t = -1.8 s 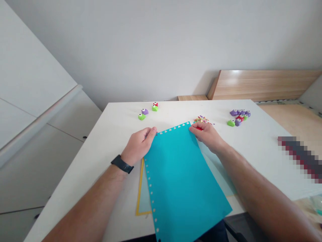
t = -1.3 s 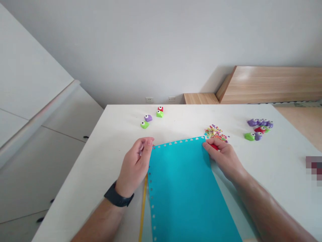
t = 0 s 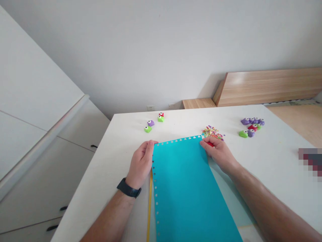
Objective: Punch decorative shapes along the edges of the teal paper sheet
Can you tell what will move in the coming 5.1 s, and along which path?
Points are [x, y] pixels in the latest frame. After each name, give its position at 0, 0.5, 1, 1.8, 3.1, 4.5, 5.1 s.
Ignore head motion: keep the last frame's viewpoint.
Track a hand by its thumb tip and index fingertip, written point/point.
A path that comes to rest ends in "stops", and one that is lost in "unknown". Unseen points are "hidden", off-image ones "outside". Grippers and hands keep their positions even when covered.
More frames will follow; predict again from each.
teal paper sheet: [189, 191] [190, 193] [192, 197] [192, 199] [198, 208] [210, 215] [206, 212]
red craft punch: [210, 144] [211, 144] [212, 145] [212, 147] [207, 151] [199, 150] [230, 134]
left hand: [154, 143]/[159, 143] [158, 144]/[159, 142] [159, 144]/[160, 145] [161, 146]/[162, 146] [176, 157]/[174, 159] [179, 167]/[171, 176] [176, 167]/[165, 175]
right hand: [201, 142]/[201, 146] [201, 142]/[201, 146] [202, 142]/[202, 147] [202, 143]/[203, 147] [196, 150]/[196, 154] [196, 150]/[193, 143] [224, 137]/[227, 132]

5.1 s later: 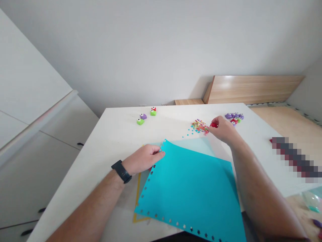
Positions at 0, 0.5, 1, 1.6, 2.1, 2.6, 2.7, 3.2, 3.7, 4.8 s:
teal paper sheet: [192, 188] [192, 190] [191, 191] [183, 199] [179, 199] [188, 196] [188, 196] [188, 189] [189, 177] [190, 183]
red craft punch: [214, 124] [220, 129] stops
green craft punch: [140, 122] [140, 122] [140, 122] [140, 122] [139, 125] [170, 132] [172, 135] [175, 132] [181, 128] [171, 136]
left hand: [166, 153]/[156, 160] [166, 152]/[159, 161] [166, 154]/[158, 161] [165, 154]/[158, 162] [163, 156]/[158, 163] [162, 157]/[162, 159] [163, 154]/[161, 159] [166, 144]/[162, 154] [163, 140]/[158, 152] [168, 149]/[164, 160]
right hand: [210, 128]/[213, 124] [220, 125]/[221, 123] [213, 119]/[213, 120] [142, 126]/[143, 118] [139, 125]/[139, 121] [169, 135]/[171, 130] [172, 139]/[174, 132] [175, 138]/[177, 130] [181, 132]/[184, 125] [172, 142]/[173, 134]

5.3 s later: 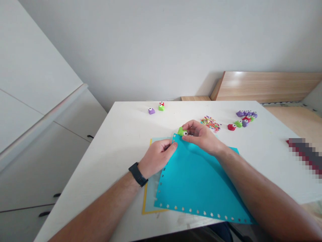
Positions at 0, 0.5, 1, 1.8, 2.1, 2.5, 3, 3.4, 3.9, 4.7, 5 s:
green craft punch: [182, 132] [180, 135] [181, 136] stops
stack of pale blue and yellow paper sheets: [151, 184] [151, 184] [151, 184] [151, 184] [153, 177] [153, 177] [153, 176] stops
left hand: [178, 144]/[172, 154] [178, 144]/[174, 153] [170, 137]/[173, 140] [159, 152]/[153, 145] [158, 147]/[156, 143] [158, 146]/[155, 142] [158, 146]/[154, 147] [158, 147]/[153, 147] [160, 146]/[162, 147] [163, 144]/[168, 146] [164, 146]/[168, 145]
right hand: [183, 138]/[184, 130] [181, 142]/[182, 134] [181, 142]/[180, 132] [180, 143]/[179, 134] stops

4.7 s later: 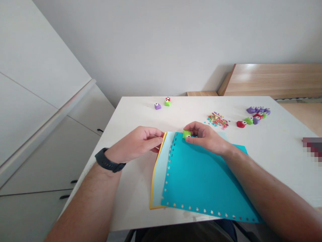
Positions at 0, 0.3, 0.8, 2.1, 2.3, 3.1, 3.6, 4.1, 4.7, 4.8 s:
left hand: [169, 139]/[174, 141] [170, 142]/[174, 140] [170, 142]/[173, 139] [168, 139]/[167, 127] [173, 138]/[170, 127] [178, 140]/[177, 144] stops
right hand: [187, 140]/[185, 131] [187, 140]/[185, 131] [187, 140]/[185, 131] [186, 140]/[185, 131] [186, 140]/[184, 131] [181, 142]/[178, 132] [181, 141]/[177, 131] [182, 142]/[178, 133] [183, 143]/[179, 136] [182, 144]/[179, 137]

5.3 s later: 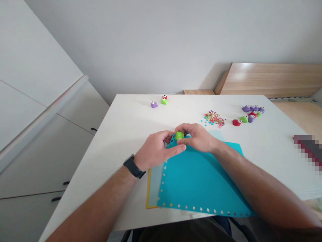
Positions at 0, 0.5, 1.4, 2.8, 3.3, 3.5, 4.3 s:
left hand: [184, 147]/[179, 139] [184, 146]/[177, 141] [177, 143]/[175, 144] [177, 141]/[171, 147] [176, 140]/[175, 144] [176, 139]/[174, 143] [184, 147]/[179, 137]

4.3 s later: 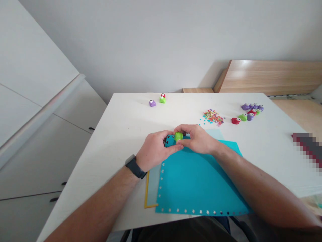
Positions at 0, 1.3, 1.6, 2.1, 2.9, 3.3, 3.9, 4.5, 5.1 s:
green craft punch: [178, 137] [180, 134] [183, 133] [184, 133] [183, 136] [183, 137] [182, 138] [181, 138] [186, 135]
left hand: [183, 146]/[177, 136] [178, 139]/[178, 137] [174, 136]/[177, 136] [174, 135]/[175, 140] [175, 135]/[176, 140] [176, 137]/[177, 138] [185, 146]/[180, 135] [185, 146]/[180, 135] [177, 138]/[177, 140]
right hand: [179, 142]/[175, 137] [180, 141]/[176, 134] [183, 140]/[179, 131] [185, 140]/[181, 132] [182, 143]/[179, 137] [182, 144]/[179, 138] [183, 145]/[177, 139] [183, 144]/[177, 138] [186, 143]/[182, 135]

